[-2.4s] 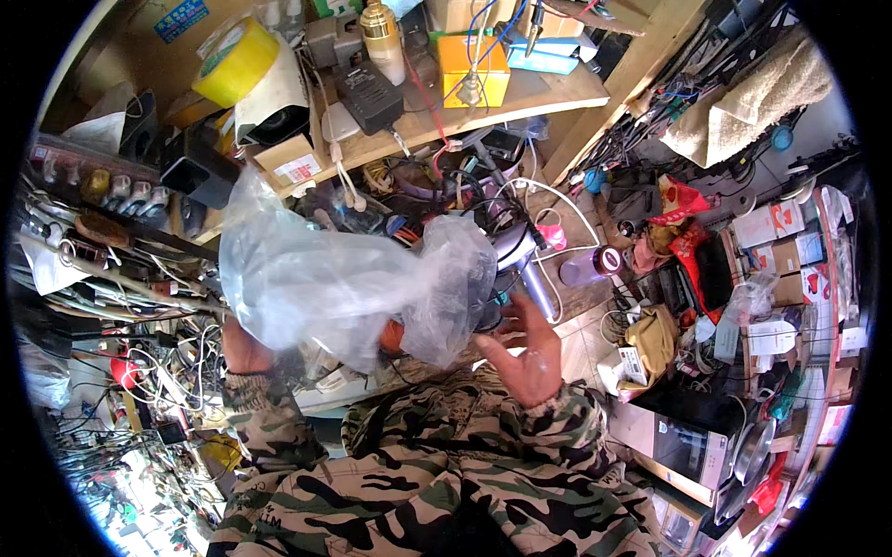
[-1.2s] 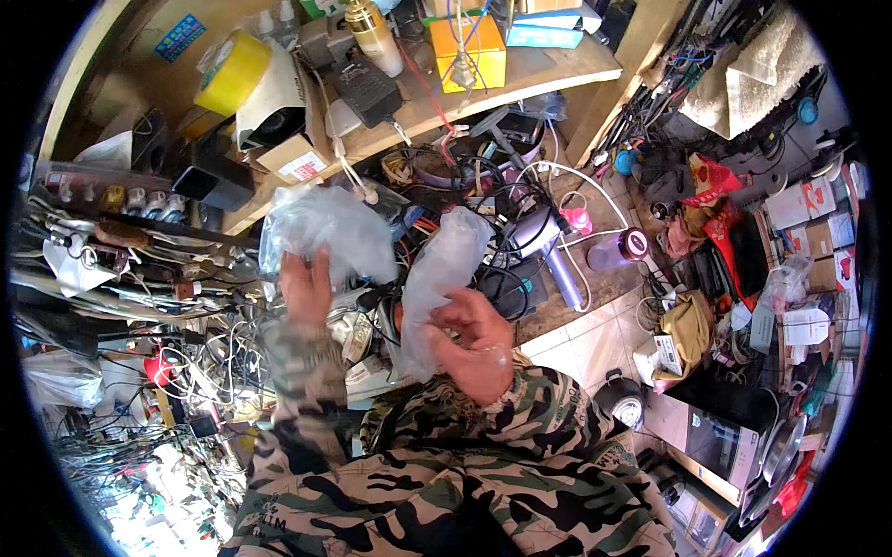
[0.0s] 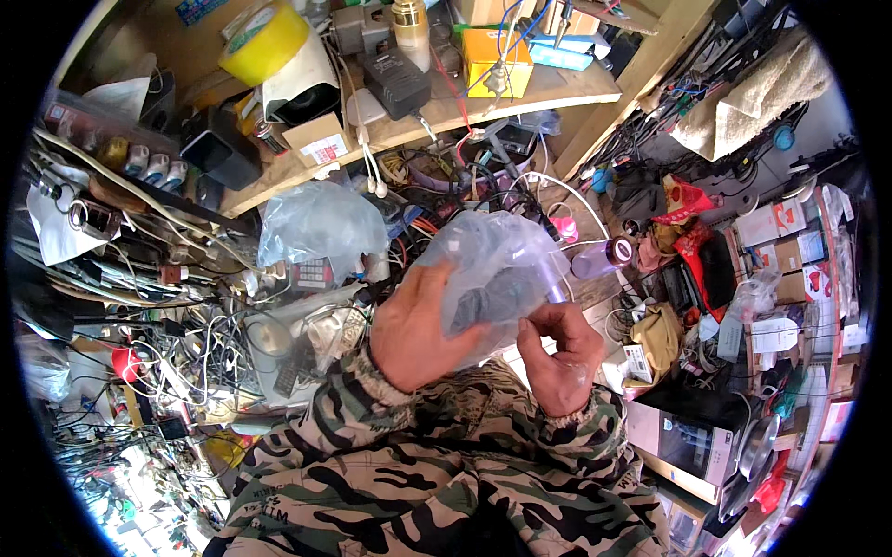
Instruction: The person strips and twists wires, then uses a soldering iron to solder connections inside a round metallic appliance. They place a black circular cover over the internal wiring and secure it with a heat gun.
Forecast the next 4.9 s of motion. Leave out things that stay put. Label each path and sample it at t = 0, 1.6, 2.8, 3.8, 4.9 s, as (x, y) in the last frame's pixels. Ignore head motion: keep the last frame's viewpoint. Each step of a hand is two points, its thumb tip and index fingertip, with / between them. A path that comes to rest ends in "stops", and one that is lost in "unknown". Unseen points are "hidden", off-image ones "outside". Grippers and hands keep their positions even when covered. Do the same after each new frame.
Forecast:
large clear plastic bag: (491, 276) (508, 298) (346, 216) hidden hidden
narrow clear plastic sleeve: (495, 299) hidden (662, 276) outside outside
black power cord with brown connector: (495, 302) hidden (668, 275) outside outside
left hand: (459, 306)/(442, 270) (434, 331)/(421, 282) (311, 251)/(315, 239) (545, 532)/(565, 525) outside
right hand: (526, 327)/(534, 321) (462, 306)/(464, 297) (719, 298)/(704, 271) outside outside

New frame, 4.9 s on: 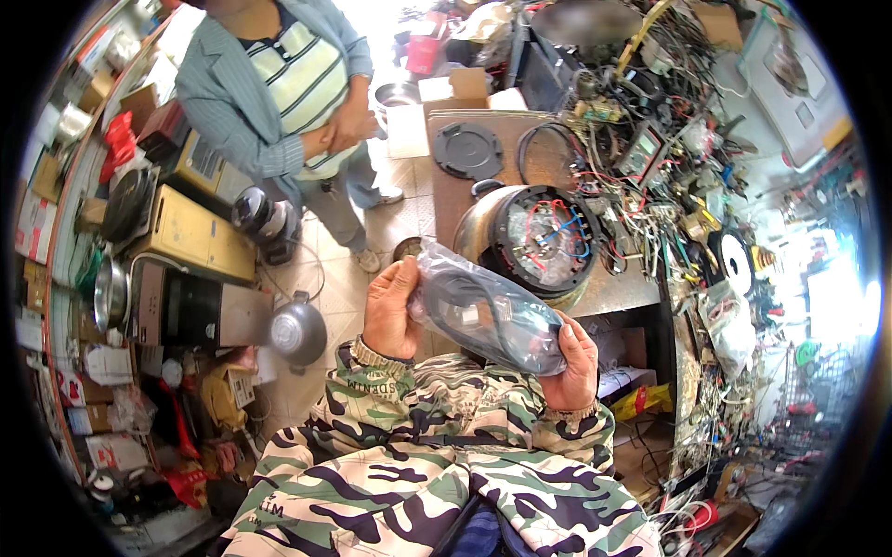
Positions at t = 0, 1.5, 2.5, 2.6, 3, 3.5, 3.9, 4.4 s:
narrow clear plastic sleeve: (485, 312) (583, 157) (628, 212) stops
black power cord with brown connector: (491, 317) (665, 223) (608, 283) (611, 269) (585, 282) (529, 302) (519, 292) (608, 308)
left hand: (403, 257)/(417, 262) (577, 118)/(564, 116) (519, 337)/(541, 314) (481, 317)/(497, 290) (559, 310)/(560, 275) (91, 344)/(105, 348) (181, 304)/(183, 298) (469, 277)/(476, 273)
right hand: (563, 327)/(551, 309) (678, 253)/(669, 242) (676, 229)/(639, 214) (685, 249)/(649, 235) (568, 365)/(560, 333) (795, 292)/(784, 287) (786, 315)/(781, 322) (685, 271)/(680, 287)

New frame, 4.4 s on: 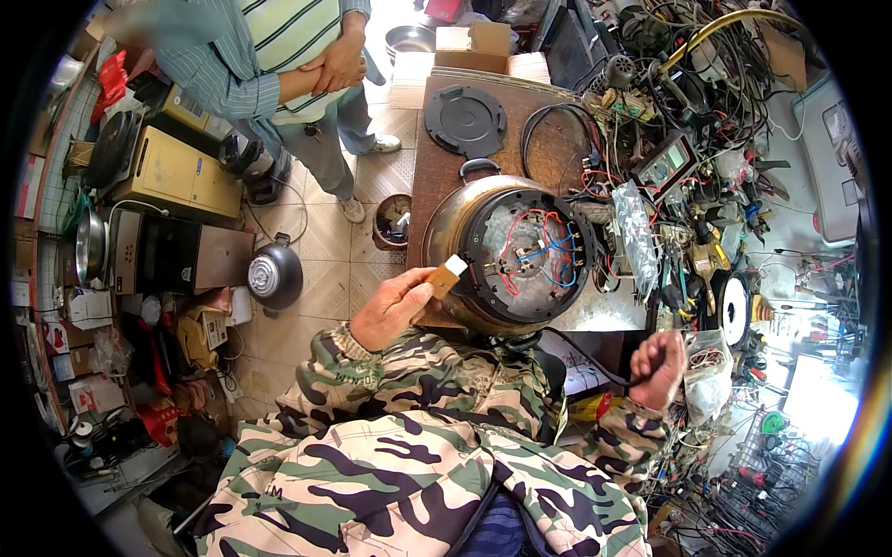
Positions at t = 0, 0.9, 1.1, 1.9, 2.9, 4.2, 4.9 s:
black power cord with brown connector: (578, 356) (578, 314) (577, 313) (479, 276) (415, 291) (469, 388) (628, 229)
left hand: (429, 288)/(441, 279) (440, 301)/(435, 271) (444, 298)/(441, 268) (452, 301)/(446, 268) (413, 293)/(399, 263) (377, 373)/(371, 369) (390, 48)/(385, 28)
right hand: (677, 332)/(666, 345) (608, 223)/(607, 224) (597, 221)/(597, 220) (481, 299)/(491, 266) (522, 306)/(537, 304) (730, 367)/(730, 316) (779, 340)/(763, 330)

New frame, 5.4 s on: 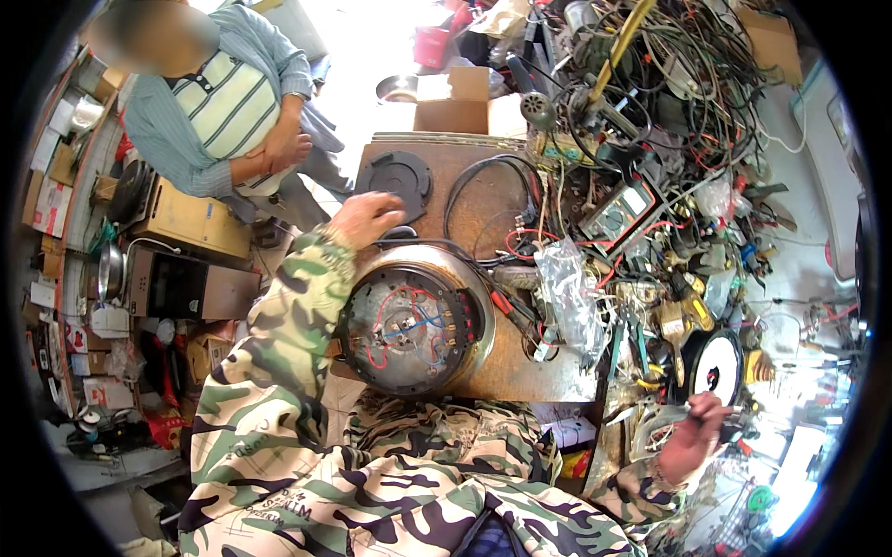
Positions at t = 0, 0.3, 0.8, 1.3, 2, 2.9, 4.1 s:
black power cord with brown connector: (446, 248) (433, 246) (389, 240) (341, 265) (353, 428) (327, 328) (499, 360)
round metallic electric pot: (415, 320) (415, 320) (410, 321) (388, 341) (367, 321) (377, 316) (383, 315)
left hand: (396, 216)/(394, 204) (356, 253)/(353, 256) (339, 315)/(344, 315) (340, 397)/(339, 383) (445, 403)/(453, 382) (305, 364)/(312, 370) (315, 352)/(300, 332)
right hand: (712, 413)/(700, 414) (522, 378)/(523, 370) (483, 312)/(483, 315) (435, 282)/(450, 291) (323, 243)/(334, 227) unknown

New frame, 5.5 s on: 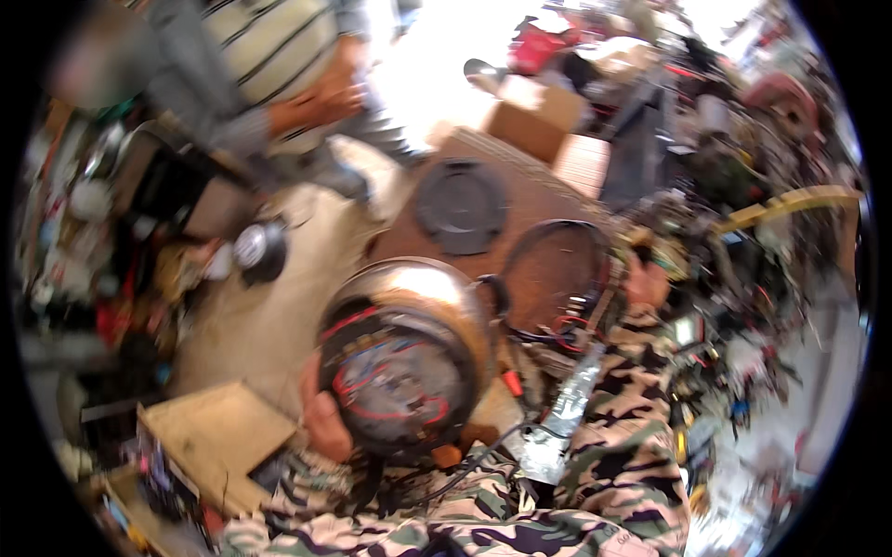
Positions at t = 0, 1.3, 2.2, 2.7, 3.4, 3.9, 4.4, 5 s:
black power cord with brown connector: (488, 448) (487, 457) (487, 457) (487, 457) (487, 457) (487, 457) (487, 457) (503, 429)
round metallic electric pot: (401, 361) (406, 356) (412, 361) (412, 358) (426, 365) (406, 357) stops
left hand: (314, 401)/(309, 363) (348, 398)/(330, 323) (343, 407)/(358, 322) (339, 399)/(374, 317) (328, 386)/(346, 311) (327, 414)/(338, 341) (332, 410)/(328, 336) (329, 401)/(317, 345)
right hand: (628, 255)/(633, 275) (421, 456)/(489, 433) (417, 466)/(495, 437) (413, 468)/(494, 440) (411, 466)/(488, 437) (409, 460)/(483, 433) (550, 409)/(578, 394) (625, 261)/(632, 280)

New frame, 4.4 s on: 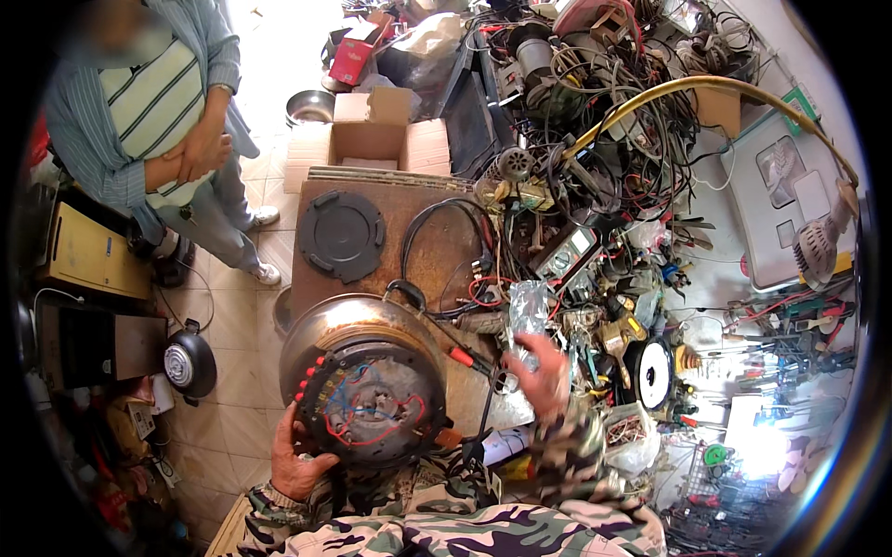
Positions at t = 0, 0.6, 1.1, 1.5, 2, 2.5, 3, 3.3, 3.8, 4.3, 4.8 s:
black power cord with brown connector: (482, 425) (479, 397) (487, 427) stops
black circular cover: (341, 237) (341, 237) (341, 237) (342, 235) (347, 224) (374, 311) (406, 366) (391, 413) (389, 434) (386, 420) (382, 412)
left hand: (338, 462)/(294, 403) (330, 456)/(290, 417) (339, 464)/(296, 422) (349, 463)/(304, 423) (343, 460)/(301, 421) (342, 371)/(335, 324) (337, 347)/(360, 314) (346, 396)/(371, 356) (326, 418)/(323, 372) (310, 421)/(301, 381) (319, 418)/(312, 380)
right hand: (502, 357)/(517, 334) (497, 213)/(512, 224) (379, 235)/(398, 226) (372, 233)/(391, 228) (385, 220)/(398, 232) (437, 329)/(449, 352) (521, 366)/(504, 351) (466, 430)/(471, 415) (436, 461)/(438, 457) (439, 448)/(442, 447) (434, 443)/(438, 442)

